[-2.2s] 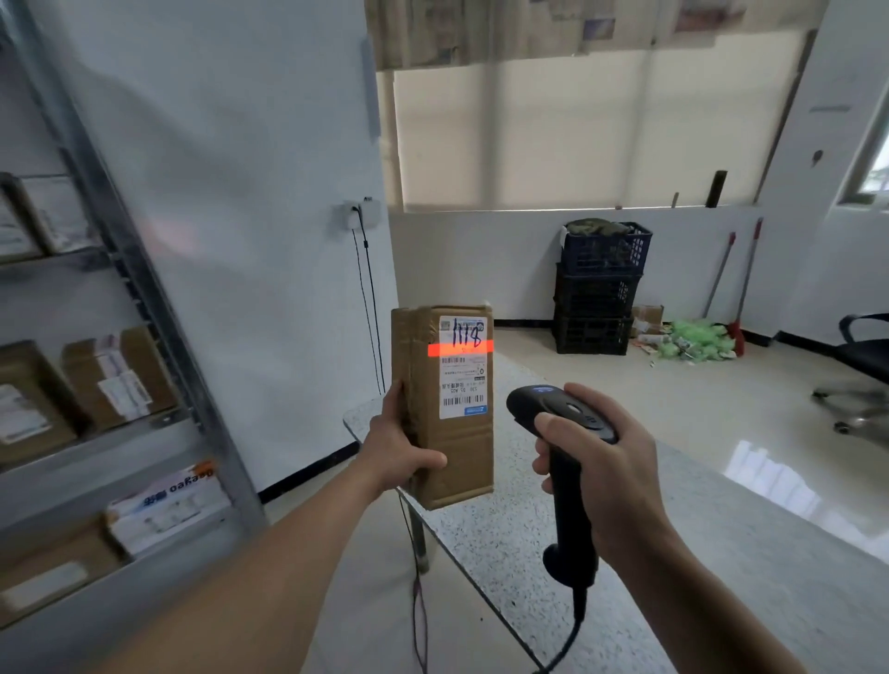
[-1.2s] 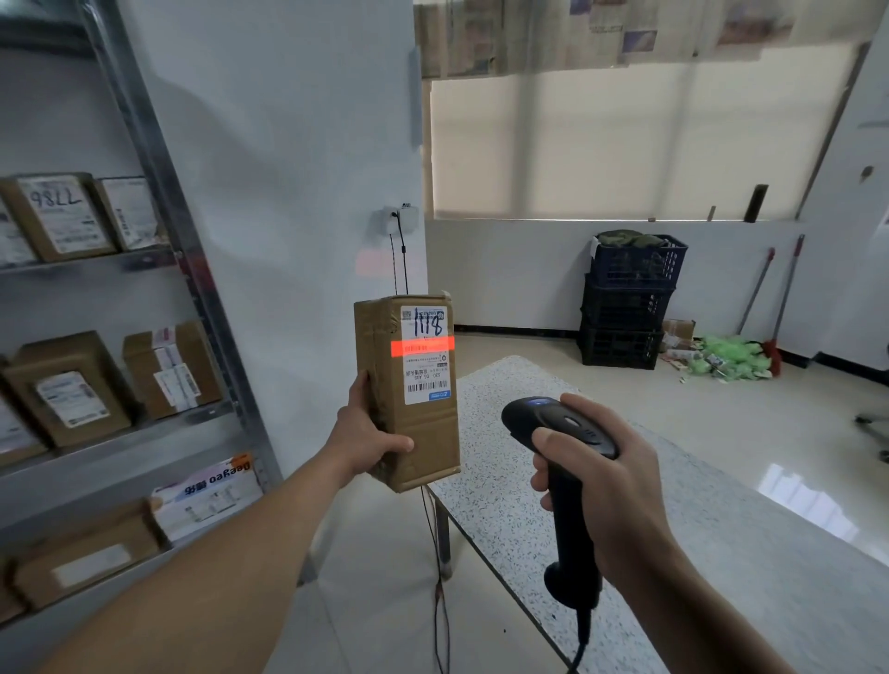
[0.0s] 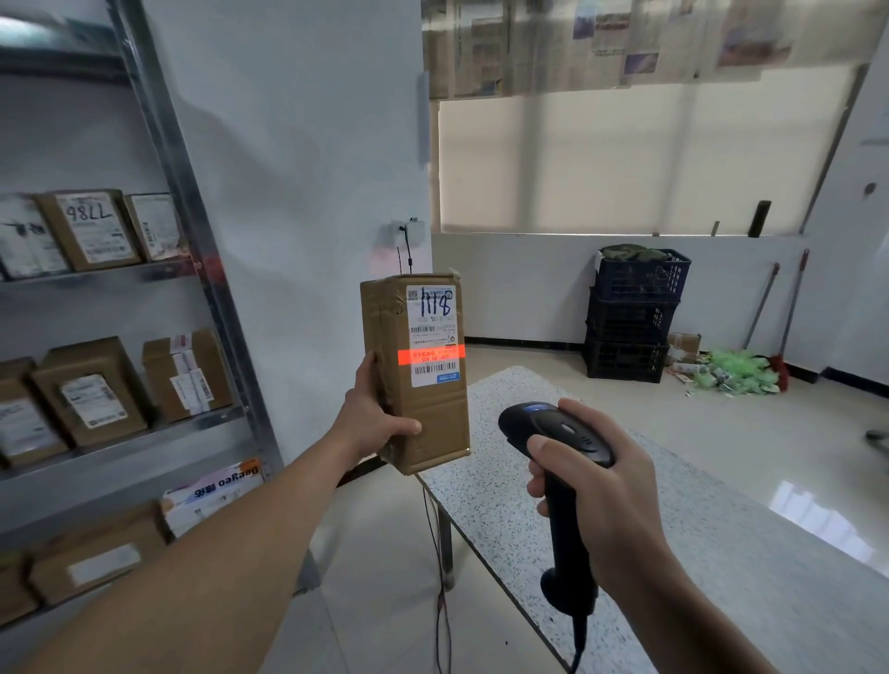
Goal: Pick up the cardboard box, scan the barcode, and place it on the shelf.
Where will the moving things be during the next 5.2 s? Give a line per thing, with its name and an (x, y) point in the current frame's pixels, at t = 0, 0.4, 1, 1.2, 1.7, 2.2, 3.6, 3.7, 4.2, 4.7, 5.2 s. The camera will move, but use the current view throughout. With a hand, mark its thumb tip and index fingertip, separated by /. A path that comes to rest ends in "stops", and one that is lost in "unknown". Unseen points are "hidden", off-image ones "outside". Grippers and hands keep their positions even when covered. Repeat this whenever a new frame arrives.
brown cardboard box marked 1118: (417, 372) (394, 377) (360, 377) (358, 376) (276, 409) (15, 511) outside outside outside outside outside
black handheld barcode scanner: (561, 492) (561, 512) (549, 528) (550, 529) (443, 510) (153, 527) outside outside outside outside outside
left hand: (425, 426)/(384, 353) (401, 433)/(358, 357) (372, 434)/(320, 360) (367, 434)/(312, 355) (275, 465)/(228, 386) (27, 563)/(15, 481) outside outside outside outside outside
right hand: (526, 449)/(549, 401) (518, 466)/(544, 412) (509, 482)/(528, 427) (502, 485)/(528, 426) (406, 484)/(427, 427) (94, 513)/(155, 446) outside outside outside outside outside

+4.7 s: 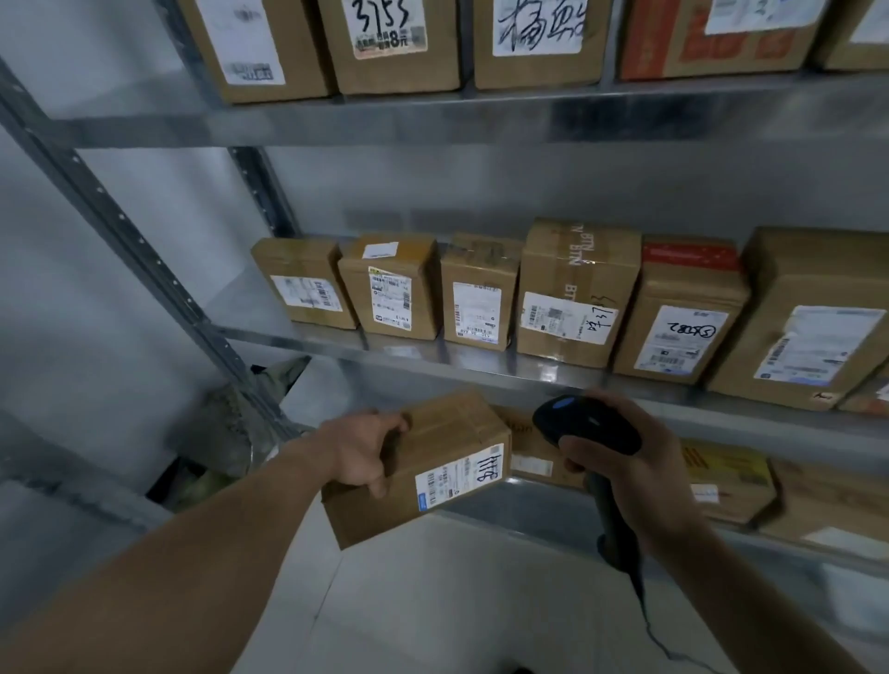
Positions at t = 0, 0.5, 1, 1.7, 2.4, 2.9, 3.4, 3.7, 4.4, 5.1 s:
brown cardboard box marked 1118: (418, 466) (410, 426) (391, 408) (407, 409) (426, 418) (424, 416) (407, 397) (407, 397) hidden hidden
black handheld barcode scanner: (599, 470) (546, 429) (475, 454) (470, 480) (474, 486) (478, 490) (485, 498) (538, 541) hidden hidden
left hand: (386, 493)/(409, 427) (381, 448)/(413, 408) (369, 425)/(403, 392) (382, 421)/(410, 396) (400, 429)/(429, 405) (406, 442)/(429, 403) (443, 441)/(459, 412) (500, 457)/(515, 433) outside unknown
right hand: (565, 447)/(571, 401) (516, 402)/(545, 369) (462, 421)/(517, 401) (461, 456)/(501, 443) (464, 467)/(504, 455) (465, 466)/(507, 455) (478, 468)/(522, 457) (530, 499)/(596, 494) unknown

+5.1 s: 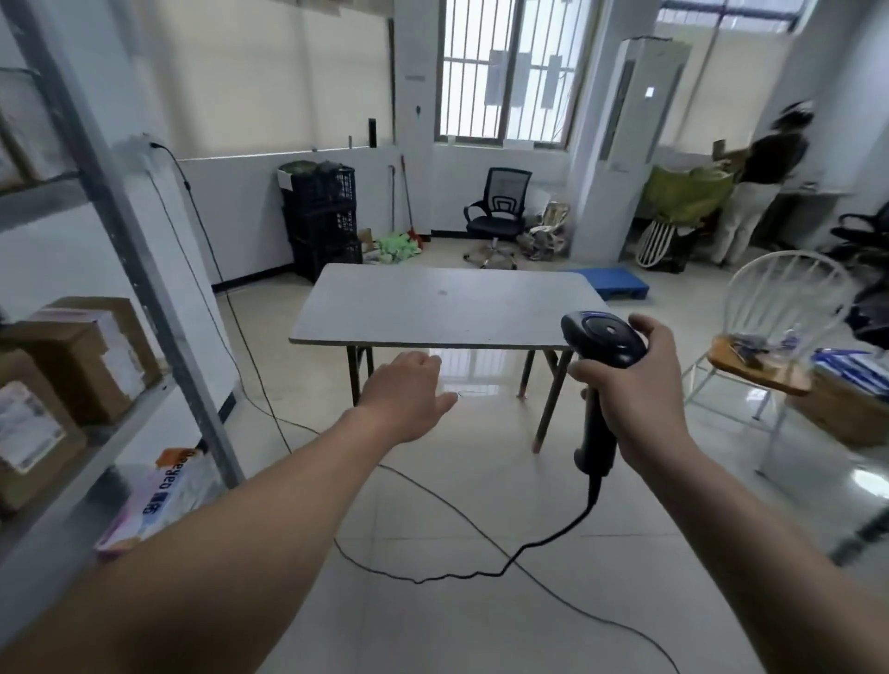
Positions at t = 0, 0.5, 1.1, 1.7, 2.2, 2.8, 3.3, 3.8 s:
black handheld barcode scanner: (601, 382) (612, 297) (609, 270) (588, 277) (573, 313) (572, 319) (573, 319) (575, 310)
left hand: (453, 390)/(433, 365) (506, 311)/(489, 302) (529, 279)/(514, 273) (533, 276)/(521, 272) (527, 291)/(513, 289) (532, 297)/(516, 297) (531, 294)/(515, 292) (521, 287)/(503, 284)
right hand: (569, 368)/(622, 312) (589, 283)/(625, 258) (591, 261)/(612, 245) (573, 268)/(589, 259) (561, 305)/(571, 302) (559, 309)/(572, 309) (561, 310)/(574, 308) (563, 305)/(577, 304)

